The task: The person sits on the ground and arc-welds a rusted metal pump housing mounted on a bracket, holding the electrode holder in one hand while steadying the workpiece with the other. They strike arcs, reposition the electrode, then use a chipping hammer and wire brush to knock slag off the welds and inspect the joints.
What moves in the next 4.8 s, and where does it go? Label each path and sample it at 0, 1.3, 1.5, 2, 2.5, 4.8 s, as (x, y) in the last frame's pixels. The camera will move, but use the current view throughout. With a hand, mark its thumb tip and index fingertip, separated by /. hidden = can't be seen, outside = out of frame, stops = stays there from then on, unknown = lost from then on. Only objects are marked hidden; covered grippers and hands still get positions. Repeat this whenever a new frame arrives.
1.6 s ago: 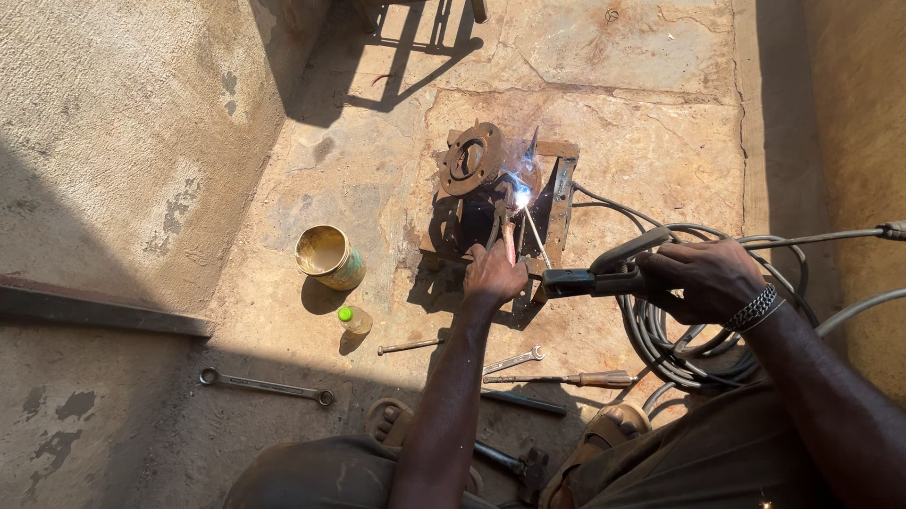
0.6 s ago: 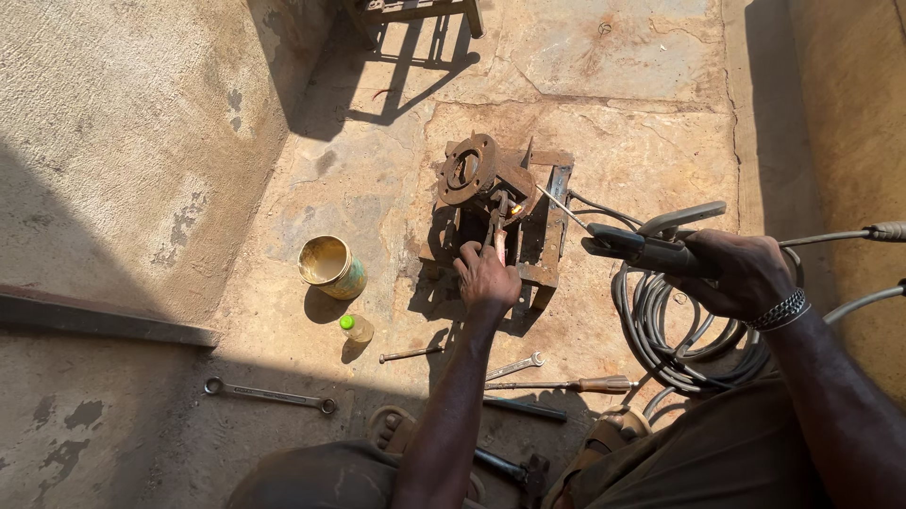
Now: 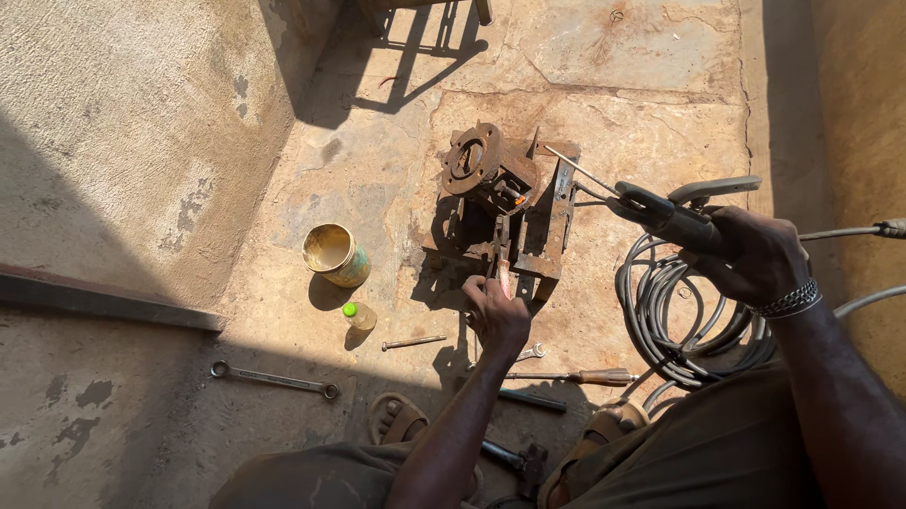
welding electrode holder with rod: (685, 228) (735, 141) (710, 141) (690, 147) (728, 187) (801, 189)
red-handled pliers: (501, 262) (503, 372) stops
left hand: (510, 299)/(497, 287) (378, 363)/(363, 336) (427, 368)/(416, 338) (470, 344)/(472, 320) (457, 344)/(465, 317) unknown
right hand: (683, 255)/(704, 219) (693, 159)/(702, 162) (675, 167)/(682, 165) (667, 171)/(662, 165) (690, 224)/(692, 210) (760, 220)/(764, 218)

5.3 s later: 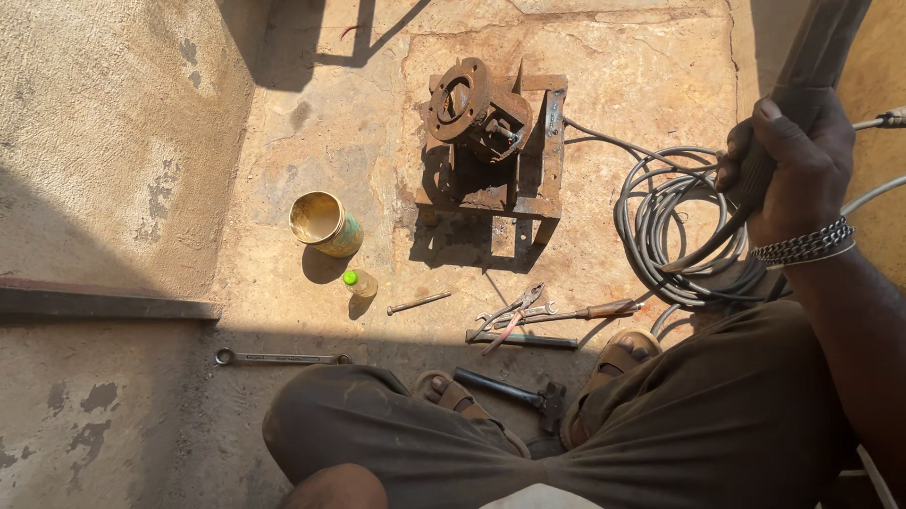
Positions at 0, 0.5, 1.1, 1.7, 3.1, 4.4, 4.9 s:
welding electrode holder with rod: (804, 78) (809, 86) (826, 132) (813, 122) (671, 129) (661, 142) (654, 146)
right hand: (765, 113)/(772, 109) (768, 122)/(772, 124) (807, 130)/(790, 143) (789, 141)/(779, 153) (650, 168)/(655, 168) (647, 174)/(644, 183) (642, 174)/(639, 185)

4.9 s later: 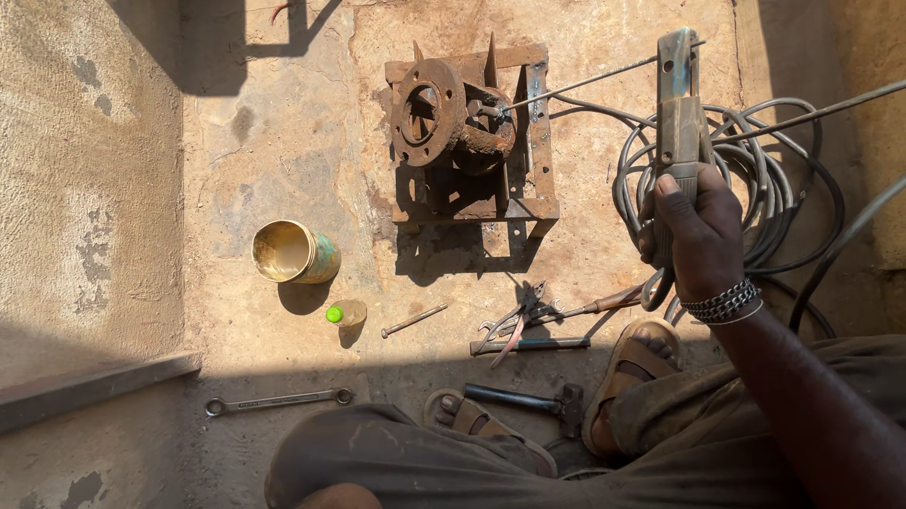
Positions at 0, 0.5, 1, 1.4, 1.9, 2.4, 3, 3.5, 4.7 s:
welding electrode holder with rod: (679, 141) (671, 138) stops
right hand: (667, 179)/(662, 189) (658, 180)/(653, 188) (652, 174)/(646, 182) (649, 172)/(645, 179) (652, 173)/(648, 181) (652, 177)/(649, 186) (651, 173)/(646, 181) (654, 174)/(649, 181) (659, 171)/(651, 182)

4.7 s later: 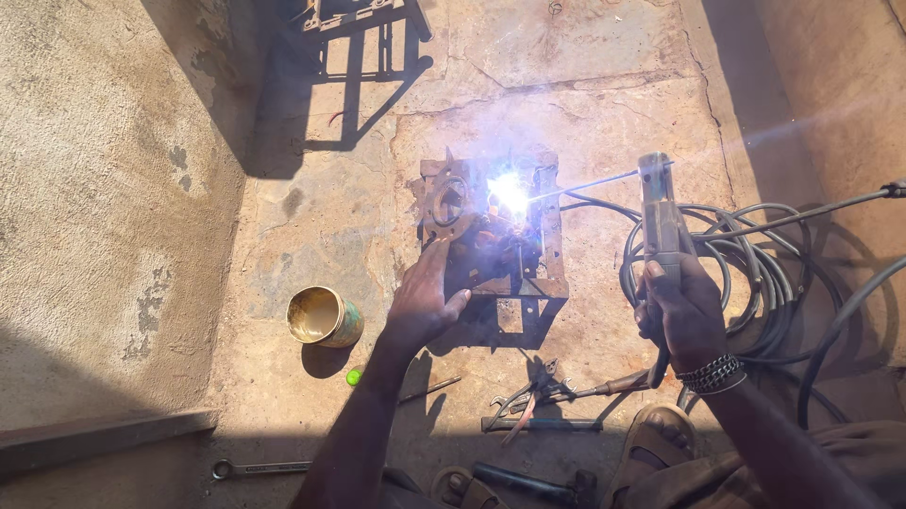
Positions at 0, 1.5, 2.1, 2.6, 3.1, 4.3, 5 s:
welding electrode holder with rod: (661, 232) (702, 241) (700, 240) (684, 234) (676, 235) (679, 244) (703, 264)
rusty flanged pump housing: (471, 208) (471, 208) (471, 208) (476, 209) (477, 209) (478, 236) (476, 237)
left hand: (464, 294)/(439, 239) outside (457, 253)/(436, 223) (464, 238)/(447, 208) (466, 245)/(442, 203) (455, 278)/(448, 244) (451, 284)/(450, 244)
right hand: (655, 265)/(649, 273) (692, 271)/(688, 272) (688, 274)/(684, 276) (675, 266)/(668, 271) (665, 272)/(662, 276) (673, 277)/(669, 281) (697, 296)/(691, 298)

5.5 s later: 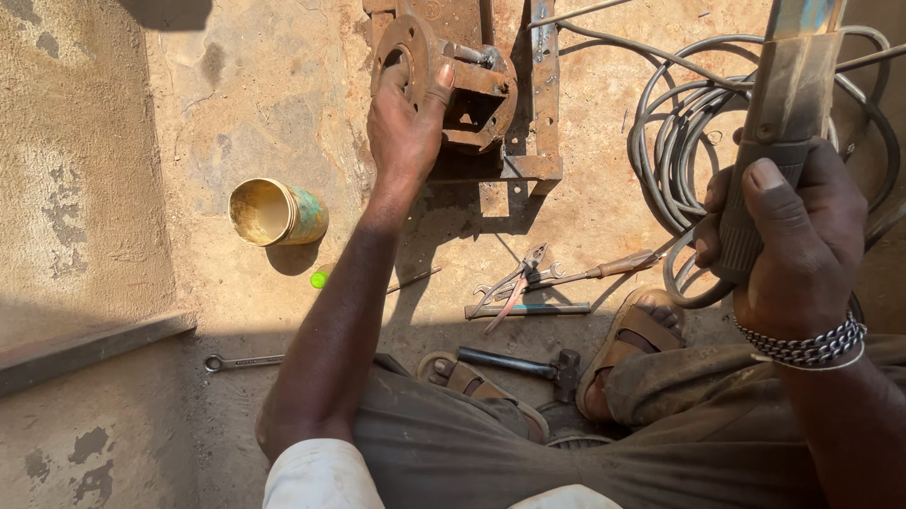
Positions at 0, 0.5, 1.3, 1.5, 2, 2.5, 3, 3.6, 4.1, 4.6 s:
welding electrode holder with rod: (786, 120) (793, 111) (742, 131) (728, 137) (707, 134) (658, 110) (683, 120) (692, 129) (669, 133) (657, 127)
rusty flanged pump housing: (446, 85) (440, 59) (448, 70) (454, 70) (457, 73) (445, 40) (452, 58) (446, 45) (451, 48) (442, 43)
left hand: (449, 77)/(415, 66) (453, 86)/(419, 63) (436, 67)/(423, 41) (439, 61)/(402, 43) (427, 64)/(413, 53) (409, 58)/(366, 30) (441, 77)/(410, 41) (423, 59)/(408, 22) (437, 34)/(402, 22) (439, 40)/(393, 19)
right hand: (762, 169)/(746, 153) (770, 158)/(757, 160) (724, 207)/(718, 182) (707, 207)/(705, 186) (691, 212)/(691, 186) (642, 177)/(651, 153) (665, 186)/(669, 160) (670, 212)/(675, 183) (653, 203)/(659, 176) (639, 189)/(644, 166)

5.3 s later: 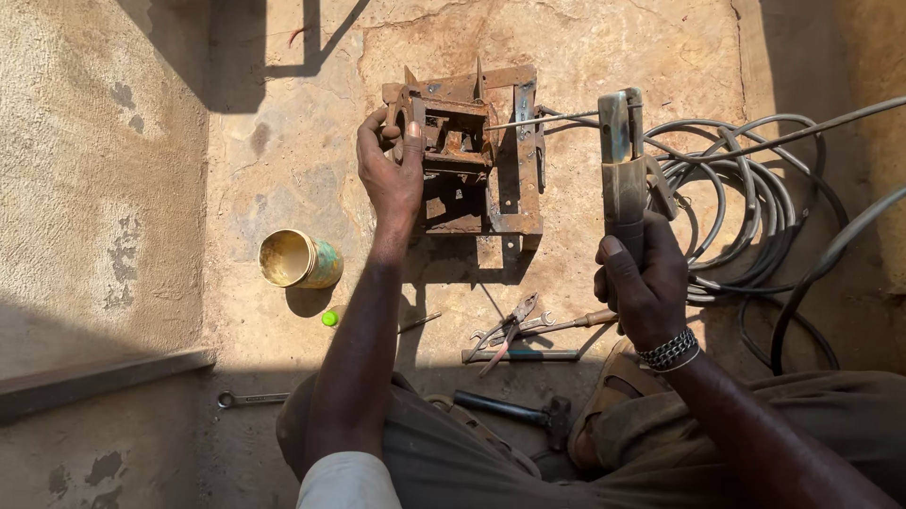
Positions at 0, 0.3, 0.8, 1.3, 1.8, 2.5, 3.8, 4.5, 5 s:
welding electrode holder with rod: (624, 187) (586, 185) (558, 175) (551, 171) (544, 174) (542, 171) (539, 168) (534, 172) (531, 176)
left hand: (416, 126)/(382, 113) (413, 195)/(383, 166) (398, 213)/(380, 188) (387, 194)/(354, 168) (380, 189)/(346, 164) (447, 282)/(426, 275) (451, 285)/(429, 282) stops
right hand: (609, 240)/(615, 227) (575, 234)/(583, 218) (549, 217)/(560, 204) (545, 212)/(556, 199) (539, 212)/(548, 199) (538, 211)/(551, 195) (536, 209)/(549, 193) (532, 210)/(545, 193) (529, 216)/(543, 197)

